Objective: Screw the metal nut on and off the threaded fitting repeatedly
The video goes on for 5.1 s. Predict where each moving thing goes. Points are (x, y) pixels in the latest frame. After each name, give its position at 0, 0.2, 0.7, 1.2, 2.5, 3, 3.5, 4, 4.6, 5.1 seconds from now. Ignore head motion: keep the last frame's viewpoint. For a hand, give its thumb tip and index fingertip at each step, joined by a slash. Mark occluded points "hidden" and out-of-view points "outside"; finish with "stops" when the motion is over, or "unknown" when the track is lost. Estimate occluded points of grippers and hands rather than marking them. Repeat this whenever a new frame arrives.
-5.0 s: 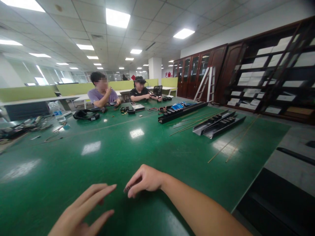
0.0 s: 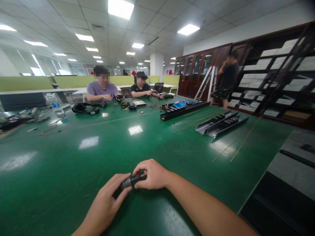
dark metal nut: (134, 180) (134, 180) (134, 180) (134, 180) (133, 179) (134, 178) (134, 177) (136, 176) (138, 174) (139, 173)
right hand: (135, 189)/(134, 178) (135, 189)/(134, 178) (135, 188)/(133, 180) (135, 185)/(133, 180) (135, 184)/(134, 179) (135, 183)/(134, 179) (135, 182)/(134, 178) (136, 181)/(135, 177) (137, 180)/(136, 176) (137, 179)/(136, 175)

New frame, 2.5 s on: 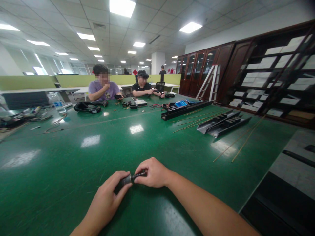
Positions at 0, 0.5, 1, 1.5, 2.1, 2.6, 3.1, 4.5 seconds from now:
black and silver threaded fitting: (126, 180) (126, 180) (125, 180) (125, 179) (124, 179) (124, 177) (123, 177) (117, 172)
dark metal nut: (134, 177) (134, 176) (135, 176) (136, 174) (139, 173) (140, 171) (142, 170) (143, 167)
left hand: (129, 185)/(130, 176) (129, 184)/(129, 175) (129, 184)/(129, 175) (128, 184)/(128, 174) (127, 183)/(127, 174) (126, 183)/(126, 173) (126, 182)/(126, 173) (120, 177)/(118, 168)
right hand: (135, 182)/(135, 178) (136, 181)/(135, 177) (136, 181)/(135, 176) (136, 179)/(136, 175) (137, 178)/(137, 174) (138, 177)/(137, 174) (138, 176)/(138, 173) (139, 173)/(139, 170)

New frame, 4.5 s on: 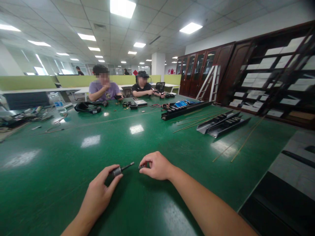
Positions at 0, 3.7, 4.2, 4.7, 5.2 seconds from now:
black and silver threaded fitting: (118, 171) hidden hidden (98, 196) (117, 179)
right hand: (140, 172)/(140, 169) (137, 186)/(134, 181) (137, 186)/(133, 181) (137, 186)/(135, 179) (133, 188)/(133, 169)

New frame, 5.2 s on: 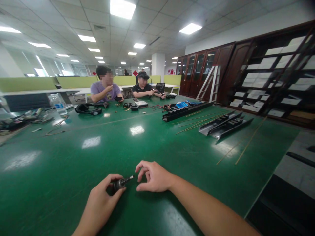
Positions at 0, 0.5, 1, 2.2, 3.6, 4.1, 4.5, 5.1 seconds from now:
black and silver threaded fitting: (120, 184) (121, 186) (124, 191) (123, 193) (121, 191) (120, 191) stops
dark metal nut: hidden hidden (131, 188) (133, 189) (134, 186) (138, 182) (140, 180) (142, 177)
left hand: (124, 187)/(122, 179) (124, 189)/(124, 183) (127, 194)/(129, 186) (125, 197)/(126, 189) (124, 195)/(123, 187) (123, 194)/(123, 186) (123, 193)/(122, 184) (122, 192)/(121, 183)
right hand: (136, 193)/(136, 173) (132, 196)/(130, 176) (136, 196)/(130, 182) (133, 199)/(131, 190) (136, 190)/(135, 185) (136, 188)/(137, 183) (137, 186)/(137, 182) (138, 185)/(139, 180)

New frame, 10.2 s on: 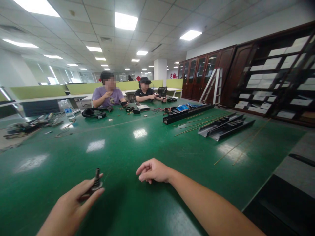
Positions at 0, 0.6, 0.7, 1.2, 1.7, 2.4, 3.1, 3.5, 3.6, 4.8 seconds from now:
black and silver threaded fitting: hidden (119, 183) (122, 185) stops
dark metal nut: hidden hidden hidden (135, 182) (135, 183) (134, 184) (134, 184) (135, 184) (136, 183) (143, 179)
right hand: (139, 182)/(137, 176) (139, 185)/(133, 170) (138, 187)/(133, 173) (135, 192)/(133, 180) (135, 193)/(132, 182) (134, 190)/(131, 184) (135, 189)/(132, 185) (135, 189)/(133, 185) (135, 191)/(133, 185) (136, 187)/(137, 183)

